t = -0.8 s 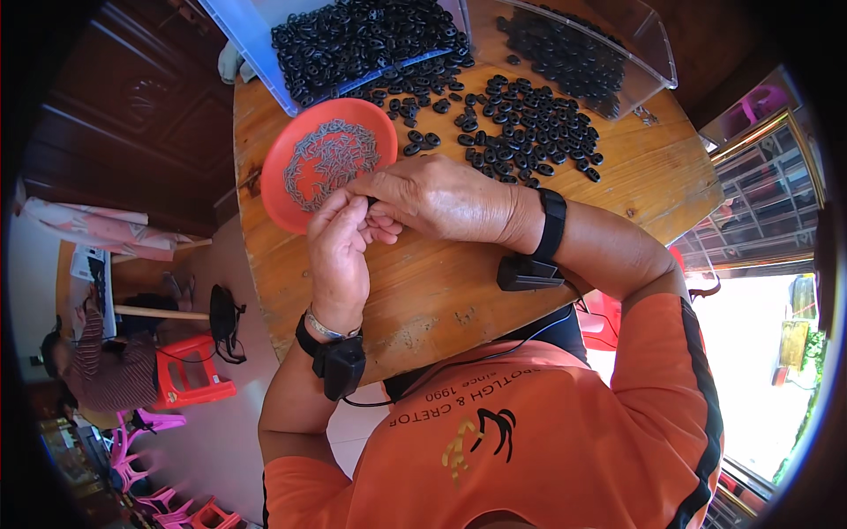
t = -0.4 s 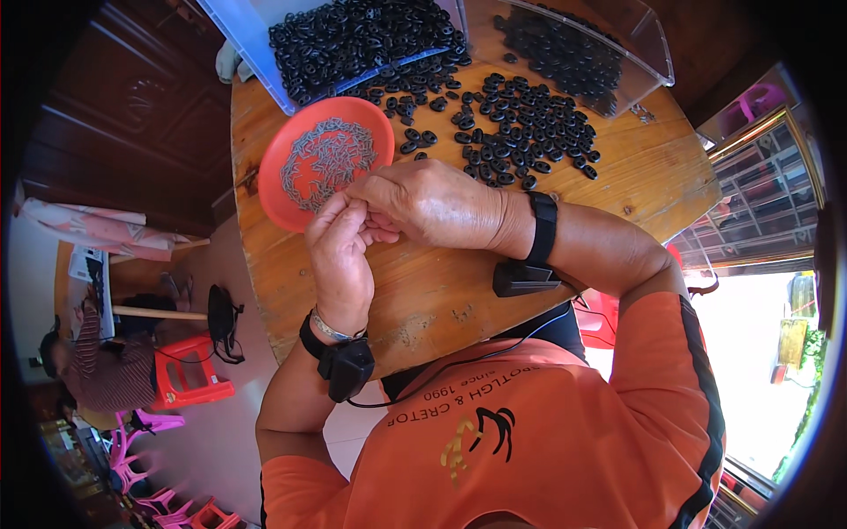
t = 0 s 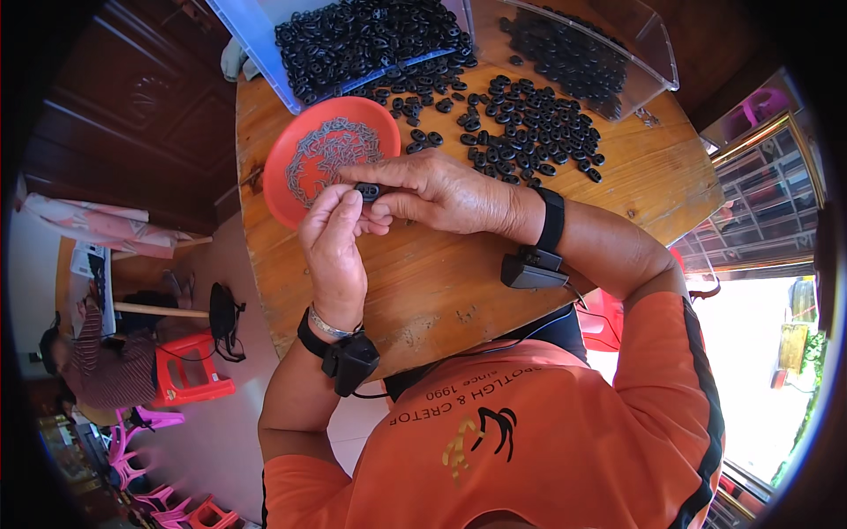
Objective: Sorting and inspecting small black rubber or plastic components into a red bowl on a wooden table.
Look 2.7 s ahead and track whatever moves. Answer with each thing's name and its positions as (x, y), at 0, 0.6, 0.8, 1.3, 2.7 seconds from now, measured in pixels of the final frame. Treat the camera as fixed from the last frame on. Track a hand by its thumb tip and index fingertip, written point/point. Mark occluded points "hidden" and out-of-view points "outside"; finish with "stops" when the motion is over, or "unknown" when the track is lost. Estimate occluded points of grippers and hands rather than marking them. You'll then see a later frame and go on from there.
small black oval plastic component: (367, 192) (382, 179) (410, 129) hidden hidden
left hand: (347, 195)/(367, 189) (368, 184)/(380, 192) (375, 180)/(388, 193) (359, 191)/(372, 201) (342, 207)/(353, 215)
right hand: (379, 212)/(343, 176) (392, 191)/(376, 179) (426, 131)/(417, 115) (492, 53)/(486, 38) (420, 159)/(418, 150)

